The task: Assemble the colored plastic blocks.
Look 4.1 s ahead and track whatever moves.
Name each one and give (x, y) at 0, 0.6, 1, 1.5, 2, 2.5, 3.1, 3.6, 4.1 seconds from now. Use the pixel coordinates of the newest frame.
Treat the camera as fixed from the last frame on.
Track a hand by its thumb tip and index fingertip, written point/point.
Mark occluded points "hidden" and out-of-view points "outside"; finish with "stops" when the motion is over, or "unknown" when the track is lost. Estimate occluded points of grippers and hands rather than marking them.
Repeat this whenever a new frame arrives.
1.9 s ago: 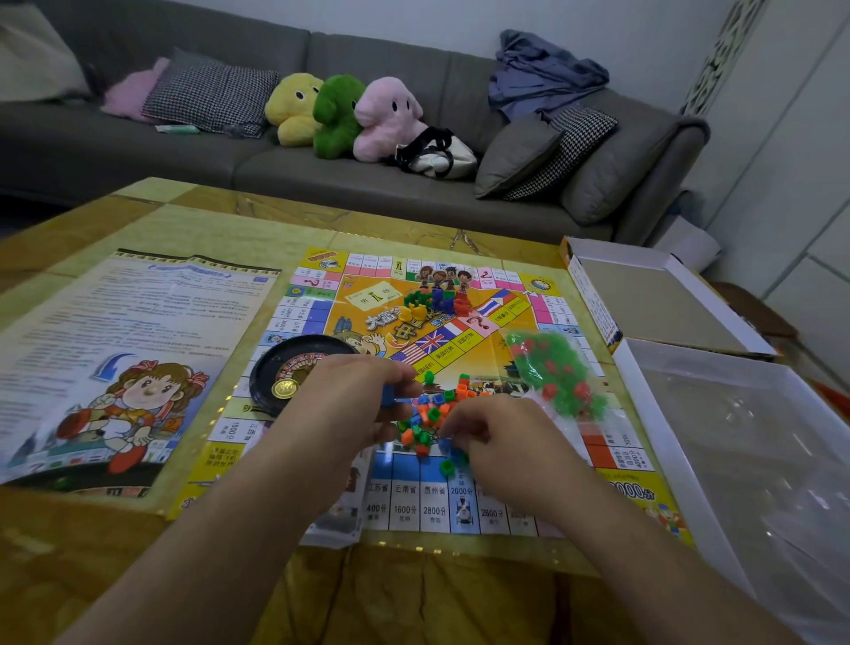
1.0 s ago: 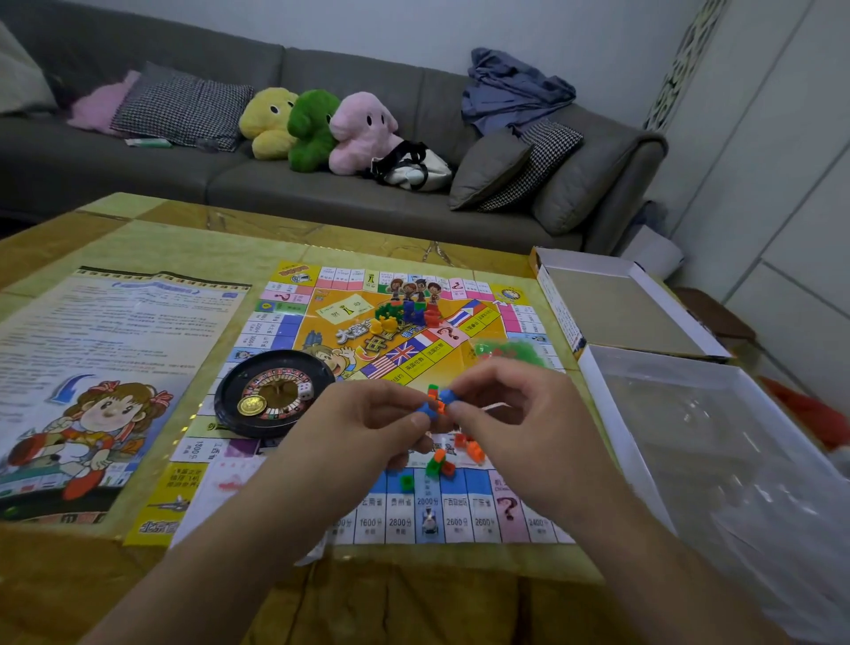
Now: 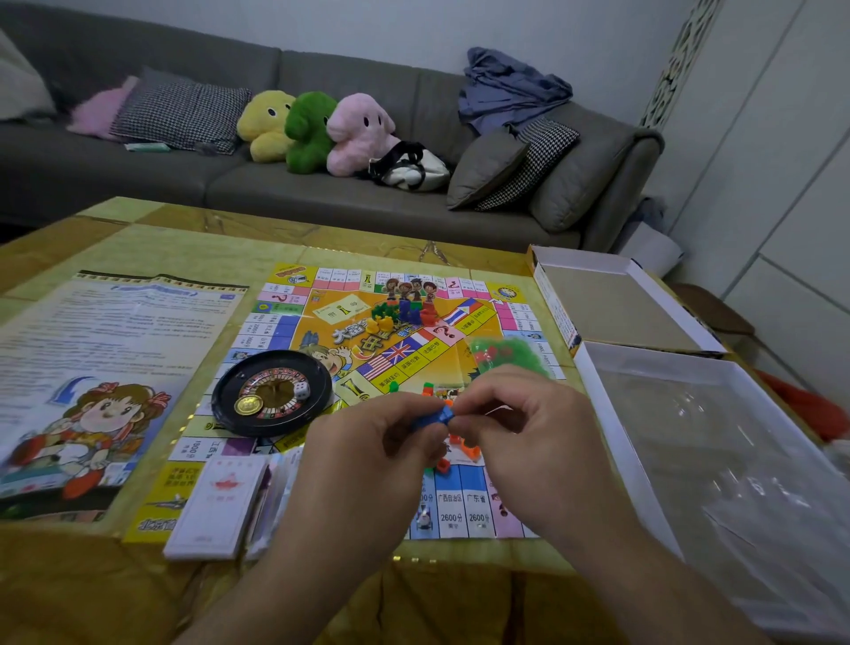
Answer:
stack of blue plastic blocks: (426, 420) (426, 413) (444, 418) (440, 448) hidden hidden hidden hidden (327, 379)
small blue plastic block: (446, 415) (461, 406) (455, 416) (449, 447) hidden hidden hidden hidden hidden
left hand: (438, 431)/(449, 396) (434, 420)/(444, 402) (430, 426)/(449, 417) (431, 449)/(449, 450) (413, 406)/(419, 430) (354, 365)/(354, 397) (342, 377)/(352, 367) (333, 368)/(345, 358) (337, 356)/(341, 360)
right hand: (455, 421)/(448, 417) (469, 405)/(461, 392) (468, 416)/(452, 408) (446, 437)/(449, 438) (436, 413)/(444, 404) (407, 396)/(394, 401) (396, 390)/(396, 394) (384, 395)/(385, 390) (362, 402)/(350, 401)

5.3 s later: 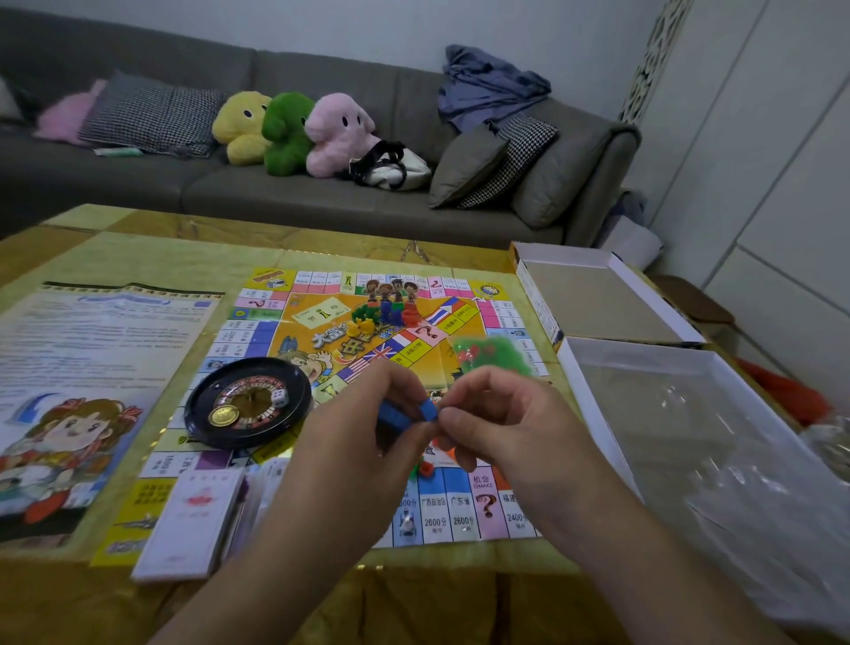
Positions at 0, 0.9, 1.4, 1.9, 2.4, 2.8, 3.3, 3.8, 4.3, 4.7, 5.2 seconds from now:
stack of blue plastic blocks: (394, 416) (410, 421) (417, 437) (394, 413) (416, 441) (427, 442) (423, 437) (419, 433) (419, 442) (417, 420) (411, 431)
small blue plastic block: (429, 410) (442, 428) (445, 443) hidden hidden hidden hidden hidden hidden hidden hidden
small blue plastic block: hidden hidden hidden (462, 418) (452, 426) (444, 432) (440, 428) (435, 424) (429, 437) (459, 412) (439, 438)
left hand: (432, 427)/(427, 410) (425, 447)/(431, 400) (421, 454)/(432, 409) (407, 425)/(390, 400) (418, 435)/(446, 417) (444, 452)/(448, 453) (436, 435)/(438, 457) (437, 442)/(441, 445) (424, 450)/(431, 456) (405, 413)/(422, 433) (432, 431)/(434, 462)
right hand: (445, 422)/(446, 413) (456, 428)/(441, 416) (445, 447)/(446, 434) (465, 409)/(449, 401) (445, 417)/(453, 404) (425, 455)/(446, 416) (418, 467)/(425, 407) (432, 437)/(437, 420) (428, 450)/(431, 439) (442, 436)/(460, 413) (430, 456)/(438, 431)

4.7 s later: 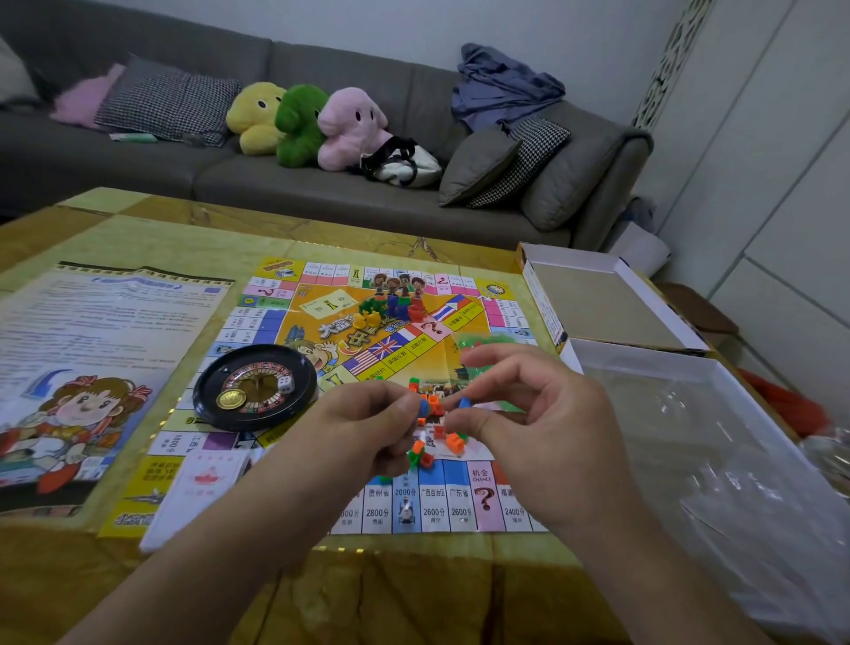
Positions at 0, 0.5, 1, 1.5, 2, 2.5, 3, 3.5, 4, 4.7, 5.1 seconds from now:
stack of blue plastic blocks: (421, 410) (415, 421) (409, 432) (402, 445) (416, 439) (409, 440) (404, 448) (313, 393) (307, 372) (322, 397) (404, 414)
small blue plastic block: (464, 403) (442, 427) (439, 444) (429, 413) hidden hidden hidden hidden hidden hidden hidden
small blue plastic block: hidden hidden hidden hidden hidden hidden hidden (357, 425) (363, 411) (370, 391) (434, 395)
left hand: (410, 402)/(425, 423) (436, 421)/(437, 451) (443, 451)/(434, 468) (423, 413)/(431, 431) (411, 410)/(445, 417) (411, 413)/(440, 421) (415, 402)/(443, 437) (328, 372)/(327, 391) (315, 365)/(328, 368) (331, 358)/(352, 377) (409, 409)/(422, 412)
right hand: (446, 426)/(464, 404) (433, 444)/(442, 420) (429, 456)/(429, 418) (432, 426)/(428, 389) (411, 463)/(403, 395) (395, 493)/(398, 395) (396, 488)/(400, 414) (429, 438)/(420, 408) (362, 416)/(347, 402) (375, 398)/(370, 391) (437, 408)/(439, 395)

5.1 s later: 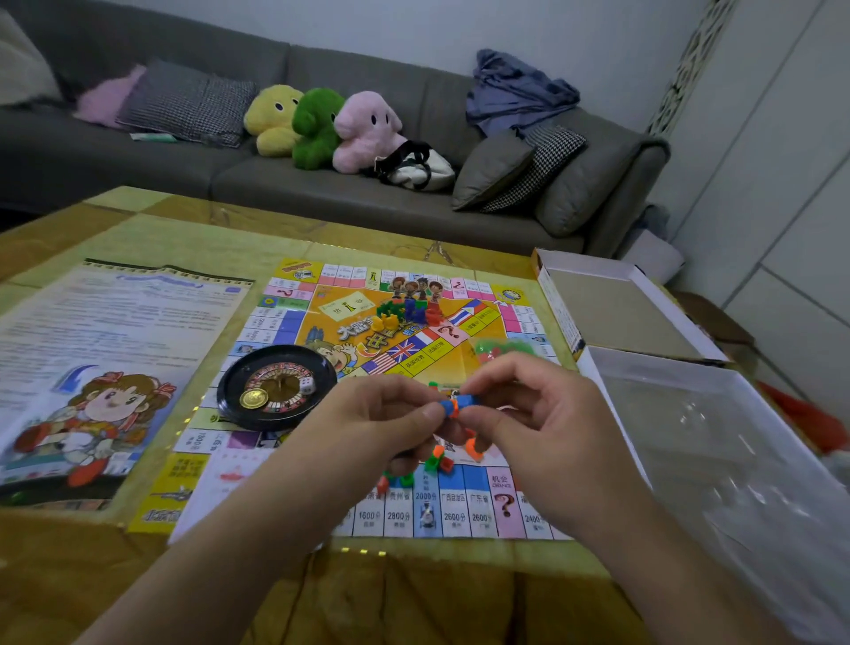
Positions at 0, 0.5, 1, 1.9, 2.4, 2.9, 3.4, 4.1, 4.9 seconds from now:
stack of blue plastic blocks: (432, 419) (425, 429) (419, 435) (426, 427) (441, 442) (423, 471) (434, 448) (449, 444) (442, 455)
small blue plastic block: (464, 400) (462, 397) (454, 405) (479, 402) (466, 440) (461, 475) (472, 403) (456, 402) hidden
left hand: (437, 414)/(449, 416) (455, 419)/(458, 420) (455, 427)/(452, 431) (453, 416)/(454, 422) (450, 445)/(458, 445) (454, 473)/(455, 472) (456, 421)/(463, 434) (449, 430)/(475, 432) (439, 437)/(440, 436)
right hand: (464, 413)/(468, 401) (474, 406)/(458, 388) (458, 415)/(452, 401) (467, 416)/(476, 398) (448, 462)/(467, 442) (450, 509)/(476, 475) (462, 411)/(478, 396) (430, 491)/(443, 409) (408, 497)/(417, 380)

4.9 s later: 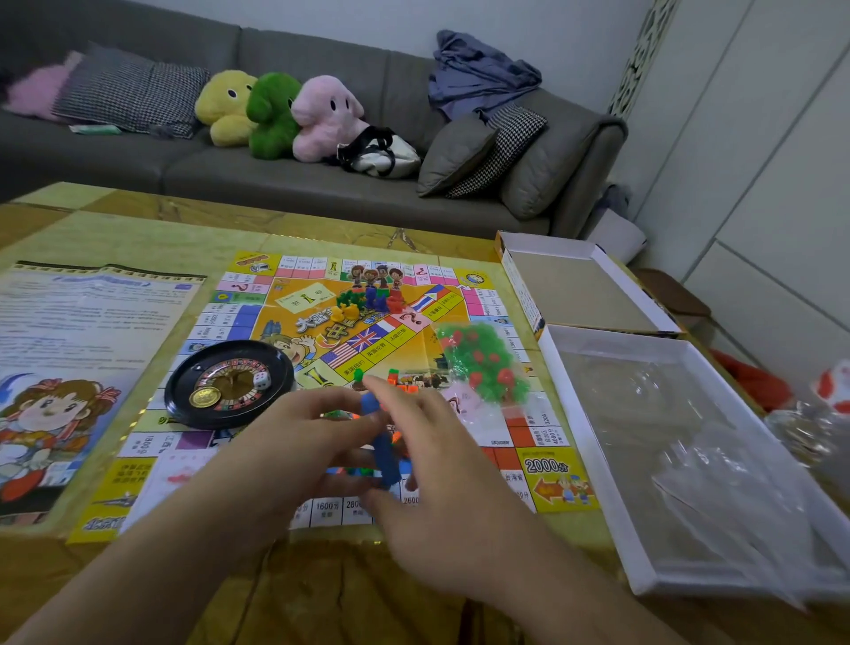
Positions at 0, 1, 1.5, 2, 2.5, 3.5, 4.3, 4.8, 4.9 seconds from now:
stack of blue plastic blocks: (380, 439) (435, 474) (464, 492) stops
small orange plastic block: hidden hidden hidden (388, 401) (401, 399) (402, 413) (396, 418) (399, 409) (401, 410)
small orange plastic block: hidden (432, 428) (415, 405) (416, 410) (416, 398) (412, 408) (405, 416) (406, 404) (408, 406)
left hand: (389, 422)/(392, 421) (355, 413)/(372, 411) (394, 404)/(403, 413) (389, 412)/(388, 404) (406, 417)/(401, 400) (401, 430)/(413, 428) (394, 436)/(404, 452) (398, 421)/(409, 434) (401, 423)/(409, 433)
right hand: (359, 483)/(362, 367) (422, 430)/(426, 411) (413, 415)/(409, 402) (422, 422)/(407, 401) (420, 409)/(422, 390) (418, 427)/(401, 393) (416, 426)/(385, 400) (416, 411)/(392, 389) (418, 409)/(396, 391)

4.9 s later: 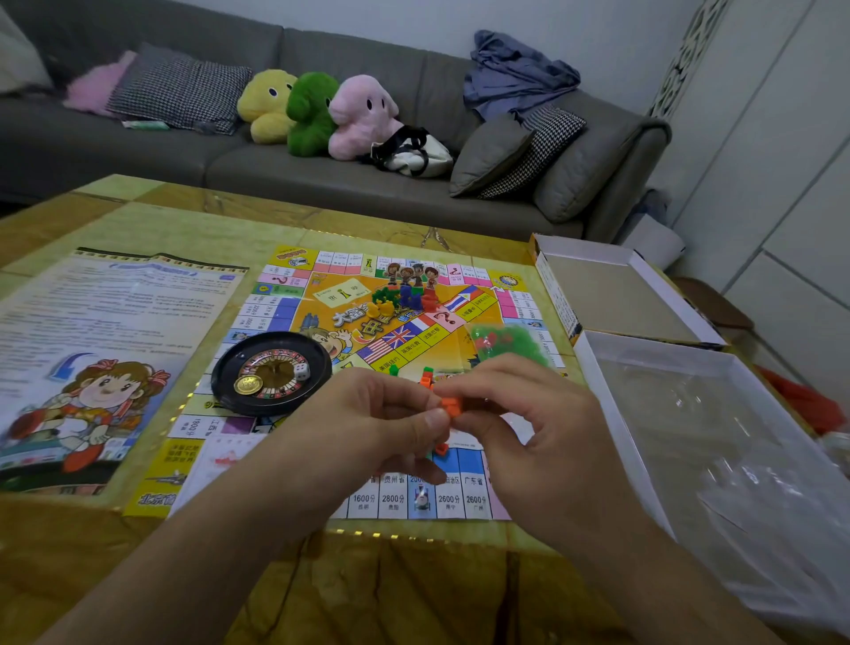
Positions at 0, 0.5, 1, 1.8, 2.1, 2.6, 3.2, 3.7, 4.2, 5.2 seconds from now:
small orange plastic block: (446, 408) (443, 402) (451, 411) (453, 408) (459, 410) (463, 411) (384, 393) (405, 392) (446, 389) (442, 406)
small orange plastic block: (453, 404) (451, 398) (458, 407) (460, 405) (466, 407) (470, 408) hidden hidden hidden hidden
small orange plastic block: hidden hidden hidden hidden hidden hidden (432, 435) (435, 407) (453, 384) (450, 404)
left hand: (447, 421)/(453, 431) (446, 416)/(457, 432) (445, 422)/(456, 425) (454, 417)/(463, 424) (459, 420)/(468, 427) (461, 422)/(474, 429) (384, 376)/(388, 379) (404, 401)/(413, 386) (434, 404)/(442, 383) (437, 412)/(449, 405)
right hand: (462, 408)/(442, 389) (459, 405)/(437, 385) (464, 414)/(443, 404) (464, 414)/(444, 393) (464, 417)/(449, 397) (470, 414)/(454, 399) (467, 413)/(432, 393) (445, 409)/(434, 402) (458, 396)/(450, 375) (450, 411)/(446, 398)

